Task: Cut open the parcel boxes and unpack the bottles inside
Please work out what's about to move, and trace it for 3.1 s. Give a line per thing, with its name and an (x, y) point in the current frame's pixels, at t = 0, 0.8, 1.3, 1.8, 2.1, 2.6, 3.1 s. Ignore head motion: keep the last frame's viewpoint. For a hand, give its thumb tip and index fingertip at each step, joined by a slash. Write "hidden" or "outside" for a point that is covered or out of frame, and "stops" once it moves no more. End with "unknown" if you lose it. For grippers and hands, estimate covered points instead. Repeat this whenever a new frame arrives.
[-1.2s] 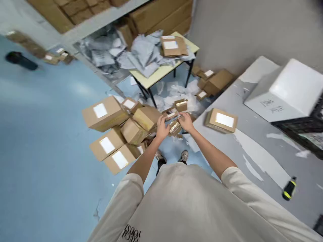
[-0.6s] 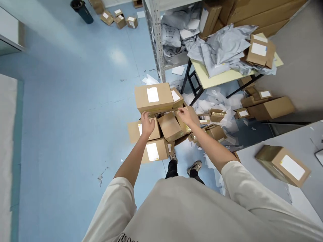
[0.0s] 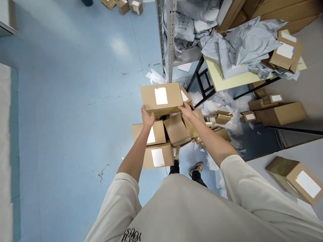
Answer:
large cardboard box with white label: (161, 99) (169, 101) (222, 104) (293, 151) (308, 168) (317, 180) (318, 181)
left hand: (154, 113)/(144, 105) (159, 117)/(152, 105) (206, 122)/(207, 106) (282, 162)/(293, 148) (301, 178)/(317, 167) (311, 191)/outside (273, 167)/(281, 158)

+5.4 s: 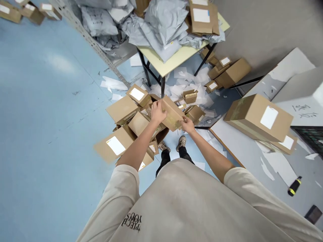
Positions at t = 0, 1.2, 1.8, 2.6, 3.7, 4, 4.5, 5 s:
large cardboard box with white label: (260, 118) (260, 118) (260, 118) (260, 118) (260, 118) (292, 135) (286, 139) (281, 137)
medium plain cardboard box: (172, 113) (246, 117) (251, 124) (246, 119) (254, 117) stops
left hand: (165, 112)/(163, 100) (238, 122)/(240, 115) (243, 129)/(248, 123) (244, 123)/(244, 118) (250, 121)/(258, 115) (283, 136)/(290, 131) (292, 151)/(290, 147) (289, 155)/(291, 144)
right hand: (180, 121)/(181, 117) (256, 135)/(257, 130) (259, 140)/(262, 135) (259, 125)/(261, 120) (264, 130)/(265, 123) (300, 146)/(302, 141) (308, 156)/(309, 149) (304, 155)/(306, 149)

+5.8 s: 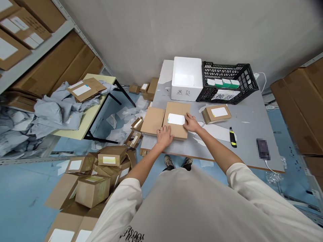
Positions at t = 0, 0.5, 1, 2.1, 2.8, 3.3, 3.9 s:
small taped cardboard box with label: (217, 114) (216, 113) (214, 113) (215, 129) (214, 130) (220, 132) (220, 134)
left hand: (173, 136)/(171, 127) (204, 130)/(206, 122) (219, 124)/(217, 118) (215, 137)/(213, 129) (216, 127)/(209, 121) (220, 128)/(214, 127) (220, 131)/(215, 126)
right hand: (184, 125)/(183, 116) (216, 123)/(215, 118) (228, 119)/(228, 112) (230, 135)/(230, 132) (236, 128)/(233, 124) (242, 131)/(240, 131) (241, 134)/(239, 129)

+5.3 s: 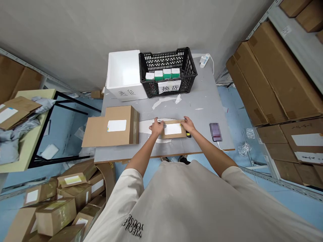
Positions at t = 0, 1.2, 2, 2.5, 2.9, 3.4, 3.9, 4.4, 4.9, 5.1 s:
small taped cardboard box with label: (173, 129) (178, 124) (170, 122) (179, 122) (166, 122) (166, 125) (171, 123) stops
black and yellow utility knife: (188, 134) (188, 134) (188, 134) (188, 134) (188, 134) (188, 134) (189, 127) (194, 124) (200, 121) (201, 119)
left hand: (163, 121)/(159, 118) (168, 127)/(167, 121) (163, 125)/(163, 120) (172, 125)/(172, 120) (170, 127)/(171, 122) (157, 131)/(158, 127) (166, 133)/(167, 126) (169, 136)/(171, 127) stops
right hand: (181, 122)/(183, 116) (190, 121)/(189, 119) (178, 124)/(180, 119) (187, 123)/(188, 121) (176, 126)/(174, 123) (177, 129)/(176, 126) (191, 129)/(189, 127) (188, 132)/(190, 130) (194, 128)/(194, 126) (199, 120)/(196, 122)

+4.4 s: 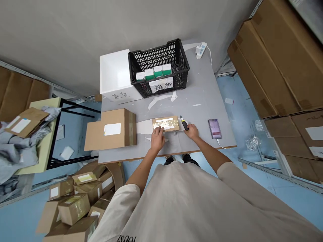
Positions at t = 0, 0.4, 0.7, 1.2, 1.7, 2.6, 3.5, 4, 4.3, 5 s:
black and yellow utility knife: (184, 124) (189, 122) (187, 120) (142, 135) (138, 136) (140, 134) (156, 130) (177, 127) (188, 125) (187, 127)
left hand: (163, 137)/(164, 127) (163, 137)/(165, 127) (162, 137)/(164, 128) (160, 142)/(161, 131) (159, 141)/(160, 131) (159, 141)/(160, 131) (159, 140)/(160, 130) (160, 140)/(161, 130) (161, 137)/(162, 128) (169, 130)/(171, 125)
right hand: (185, 131)/(187, 128) (190, 127)/(191, 124) (193, 118)/(190, 120) (165, 128)/(163, 127) (161, 129)/(161, 126) (161, 127)/(161, 125) (173, 125)/(173, 124) (189, 124)/(188, 122) (198, 122)/(197, 121) (195, 124)/(192, 123)

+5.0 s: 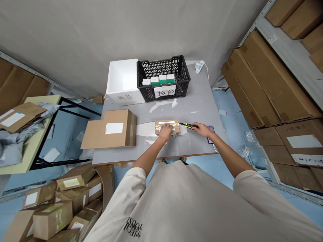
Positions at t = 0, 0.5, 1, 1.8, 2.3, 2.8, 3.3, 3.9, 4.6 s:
black and yellow utility knife: (189, 126) (186, 124) (185, 124) (191, 131) (186, 130) (186, 131) (184, 128) (186, 125) (177, 118)
left hand: (170, 133)/(172, 128) (169, 134)/(172, 128) (169, 134)/(172, 128) (171, 133)/(172, 126) (169, 127)/(171, 122) (170, 127)/(171, 120) (170, 127)/(171, 121) (171, 127)/(172, 120) (170, 133)/(169, 125)
right hand: (194, 127)/(191, 126) (189, 124)/(187, 124) (188, 125)/(185, 125) (189, 130)/(190, 132) (187, 132)/(184, 128) (188, 133)/(184, 128) (186, 130)/(183, 126) (189, 128)/(186, 123) (177, 122)/(177, 118)

